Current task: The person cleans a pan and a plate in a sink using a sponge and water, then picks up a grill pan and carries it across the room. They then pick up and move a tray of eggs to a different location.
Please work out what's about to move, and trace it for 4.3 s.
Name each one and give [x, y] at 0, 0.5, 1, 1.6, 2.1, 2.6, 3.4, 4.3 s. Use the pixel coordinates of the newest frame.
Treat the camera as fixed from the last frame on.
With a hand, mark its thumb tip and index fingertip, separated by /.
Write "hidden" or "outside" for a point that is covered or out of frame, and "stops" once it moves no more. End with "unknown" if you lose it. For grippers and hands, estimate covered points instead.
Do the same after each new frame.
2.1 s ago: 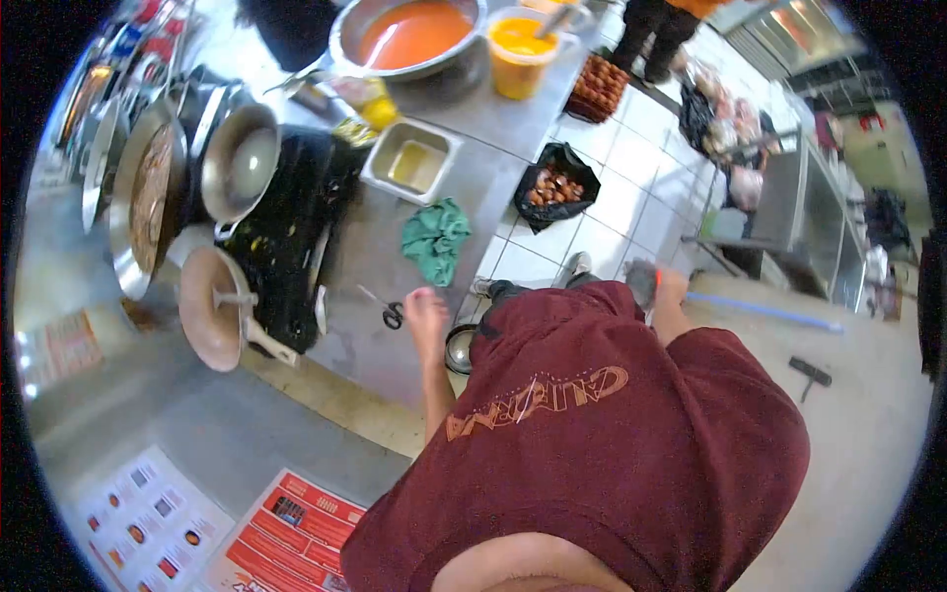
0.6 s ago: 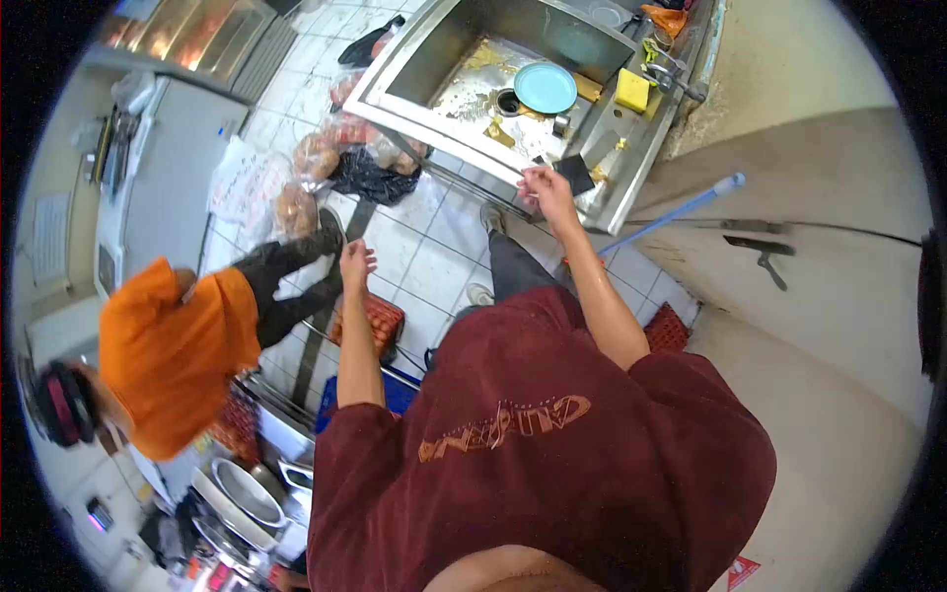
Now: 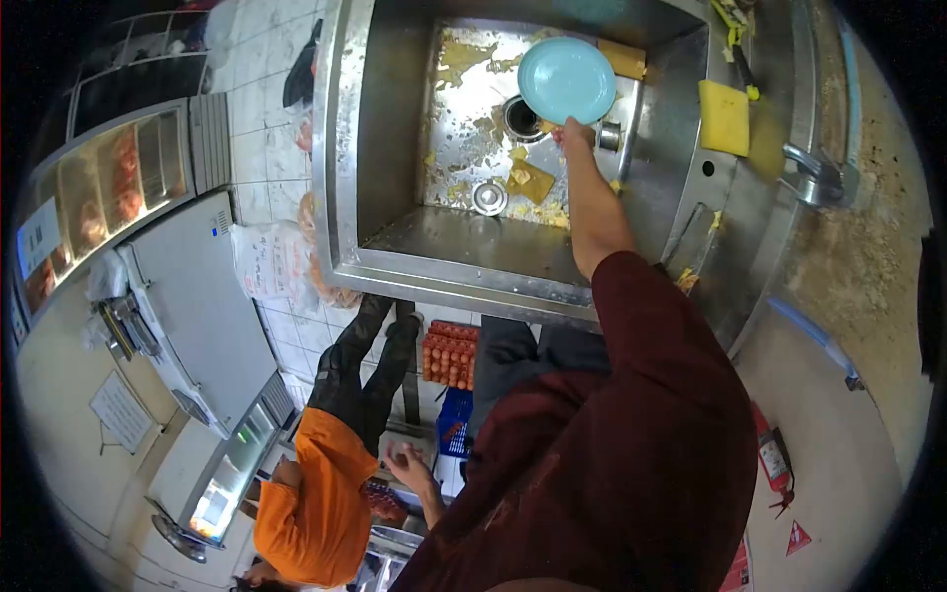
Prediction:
light blue plate: [567, 81] [499, 80] [571, 87] [634, 138] [594, 101] [597, 83] [567, 90] [685, 120]
yellow sponge: [724, 117] [724, 117] [726, 98] [629, 82] [592, 143] [620, 112] [572, 155] [781, 114]
left hand: [405, 443]/[390, 439] [445, 123]/[400, 71] [514, 65]/[512, 65] [568, 93]/[571, 99] [538, 68]/[556, 81] [531, 50]/[548, 65] [493, 55]/[515, 60] [649, 90]/[640, 84]
right hand: [568, 121]/[563, 121] [576, 116]/[578, 108] [712, 105]/[736, 94] [617, 95]/[621, 86] [603, 132]/[605, 124] [620, 113]/[622, 102] [577, 155]/[578, 138] [779, 189]/[777, 176]

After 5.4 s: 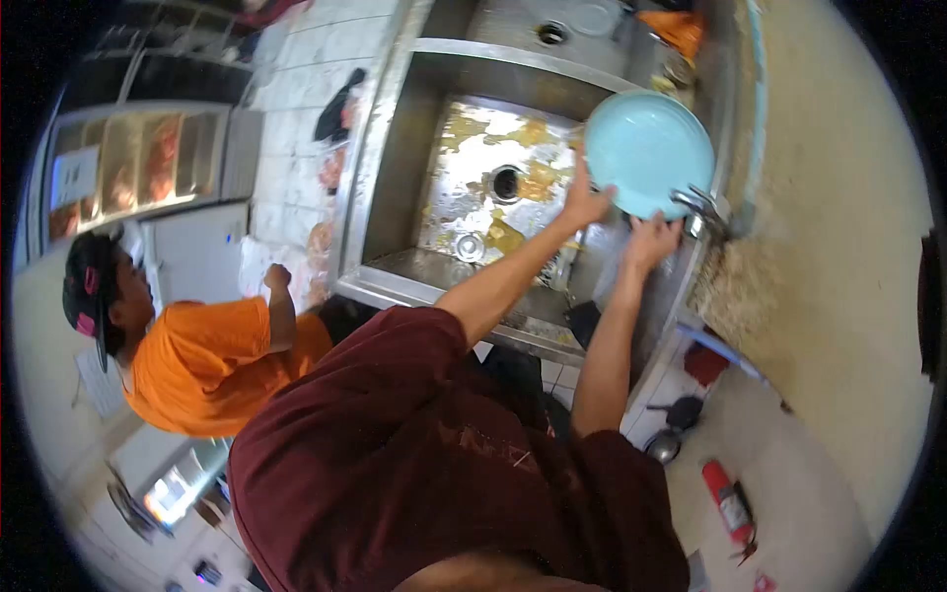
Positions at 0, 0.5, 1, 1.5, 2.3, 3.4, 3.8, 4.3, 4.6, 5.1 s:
light blue plate: [648, 154] [628, 151] [562, 161] [559, 167] [557, 203] [613, 215] [610, 218] [621, 181] [619, 197] [598, 181]
yellow sponge: hidden hidden [648, 165] [543, 189] [611, 155] hidden hidden hidden hidden hidden
left hand: [611, 176]/[589, 143] [595, 171]/[588, 148] [532, 159]/[526, 147] [512, 152]/[523, 155] [528, 217]/[540, 234] [601, 161]/[609, 171] [594, 158]/[604, 171] [599, 173]/[599, 153] [600, 182]/[598, 163] [560, 186]/[564, 170]
right hand: [655, 213]/[672, 206] [651, 203]/[660, 197] [639, 173]/[659, 166] [551, 191]/[557, 184] [624, 158]/[625, 153] [632, 198]/[636, 186] [621, 208]/[627, 186] [643, 212]/[647, 196] [643, 174]/[645, 160] [638, 204]/[646, 192]

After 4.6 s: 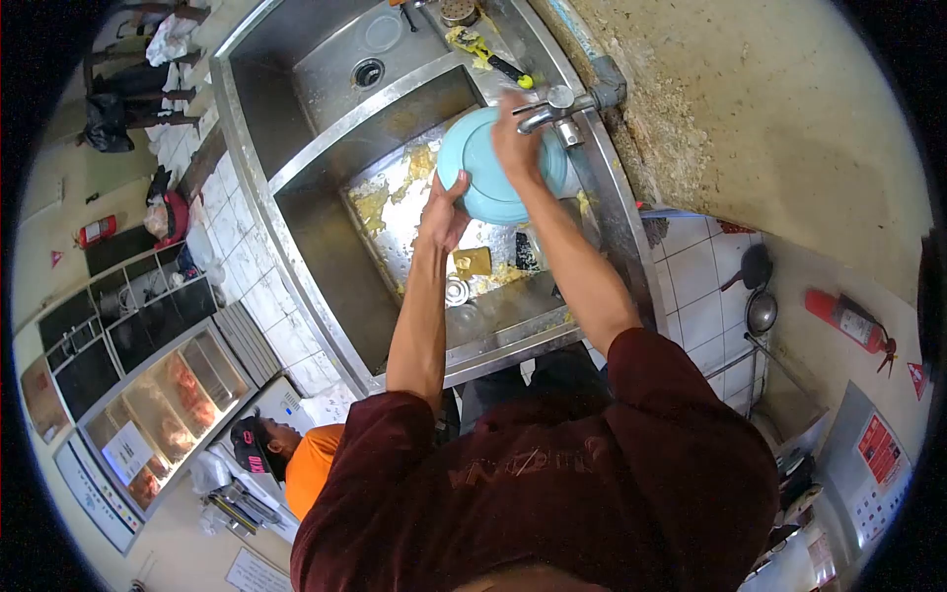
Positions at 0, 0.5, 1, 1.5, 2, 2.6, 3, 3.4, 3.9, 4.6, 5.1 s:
light blue plate: [499, 166] [466, 173] [500, 199] [472, 138] [442, 154] [507, 155] [497, 155] [477, 144] [511, 128] [487, 137] [398, 217]
yellow sponge: hidden hidden hidden [474, 160] [502, 142] [531, 166] [547, 180] [561, 192] [548, 194] [546, 191] [525, 136]
left hand: [467, 172]/[459, 155] [439, 208]/[438, 188] [435, 207]/[446, 189] [409, 154]/[437, 143] [386, 190]/[406, 173] [440, 137]/[459, 141] [435, 158]/[456, 154] [420, 153]/[448, 137] [487, 129]/[460, 122] [421, 141]/[451, 132] [339, 243]/[356, 225]
right hand: [501, 126]/[492, 113] [514, 159]/[513, 142] [499, 121]/[512, 123] [486, 173]/[479, 158] [504, 158]/[497, 139] [485, 157]/[473, 146] [480, 158]/[468, 148] [550, 177]/[550, 172] [550, 161]/[545, 166] [545, 150]/[542, 158] [533, 105]/[530, 112]

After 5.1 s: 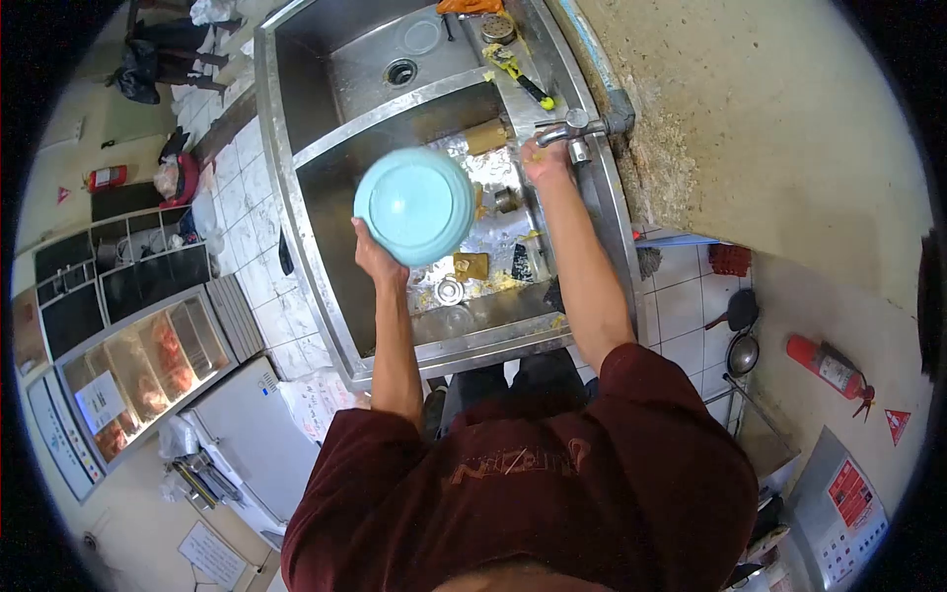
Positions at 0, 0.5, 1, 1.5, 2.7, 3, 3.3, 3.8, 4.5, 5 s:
light blue plate: [414, 206] [383, 283] [376, 295] [413, 311] [463, 208] [320, 180] [442, 221] [364, 279] [299, 490] [389, 569]
yellow sponge: [539, 152] [527, 122] [525, 143] [525, 143] [525, 143] [525, 143] [525, 143] [525, 143] hidden hidden
left hand: [358, 219]/[375, 206] [342, 286]/[352, 285] [402, 318]/[396, 304] [433, 358]/[432, 349] [565, 490]/[568, 483] [570, 495]/[574, 488] [566, 499]/[569, 493] [556, 492]/[562, 489] [573, 479]/[579, 471] [529, 525]/[530, 522]
right hand: [550, 125]/[547, 132] [514, 130]/[523, 108] [558, 151]/[575, 154] [498, 210]/[509, 213] [452, 184]/[453, 176] [374, 203]/[377, 192] [438, 213]/[444, 198] [391, 283]/[389, 267] [314, 500]/[316, 482] [368, 569]/[371, 561]

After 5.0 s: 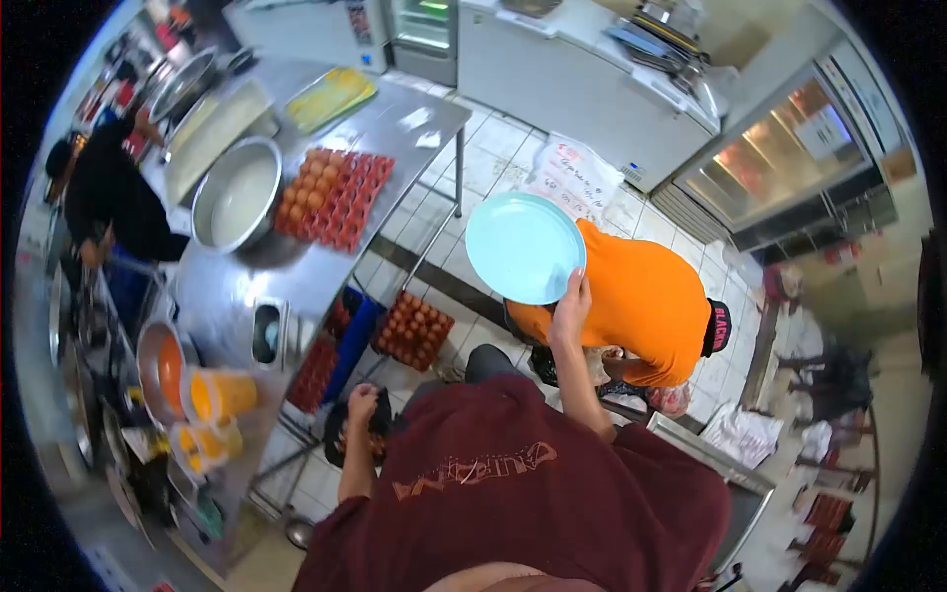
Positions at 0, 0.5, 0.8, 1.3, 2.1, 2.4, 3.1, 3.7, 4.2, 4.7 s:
light blue plate: [525, 247] [543, 125] [529, 138] [624, 40] [624, 40] [624, 40] [624, 40] [624, 40] hidden hidden
half-filled red egg tray: [333, 198] [333, 198] [333, 198] [333, 198] [333, 198] [333, 198] [333, 198] [333, 198] [335, 199] [344, 221]
left hand: [375, 387]/[374, 386] [467, 154]/[465, 146] [487, 101]/[481, 90] [483, 108]/[480, 95] [482, 97]/[474, 87] [447, 221]/[445, 209] [374, 356]/[370, 345] [389, 278]/[387, 279] [377, 308]/[375, 312] [307, 242]/[304, 255]
right hand: [585, 269]/[572, 265] [565, 133]/[571, 136] [554, 140]/[555, 143] [626, 35]/[620, 38] [490, 143]/[485, 146] [504, 140]/[493, 146] [508, 403]/[514, 396] [476, 392]/[477, 380] [329, 170]/[335, 165] [353, 164]/[369, 166]

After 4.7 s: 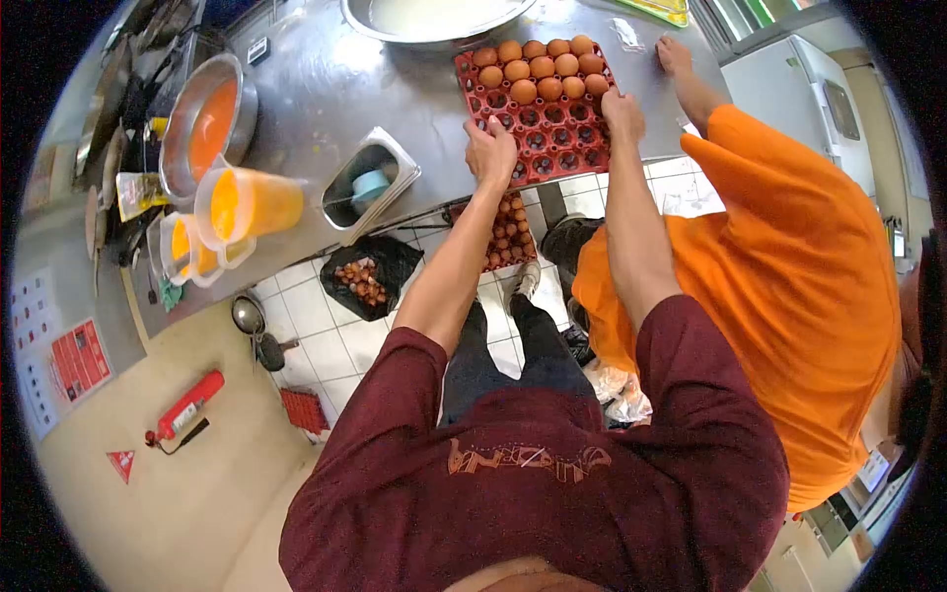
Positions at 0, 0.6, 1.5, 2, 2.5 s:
half-filled red egg tray: [539, 111] [517, 259] [487, 249] [487, 238] [483, 231]
left hand: [496, 120]/[475, 125] [455, 295]/[436, 283] [467, 265]/[459, 259] [473, 253]/[463, 248] [470, 253]/[455, 246]
right hand: [617, 85]/[625, 99] [587, 232]/[591, 240] [533, 247]/[534, 250] [532, 227]/[533, 232] [532, 235]/[543, 233]

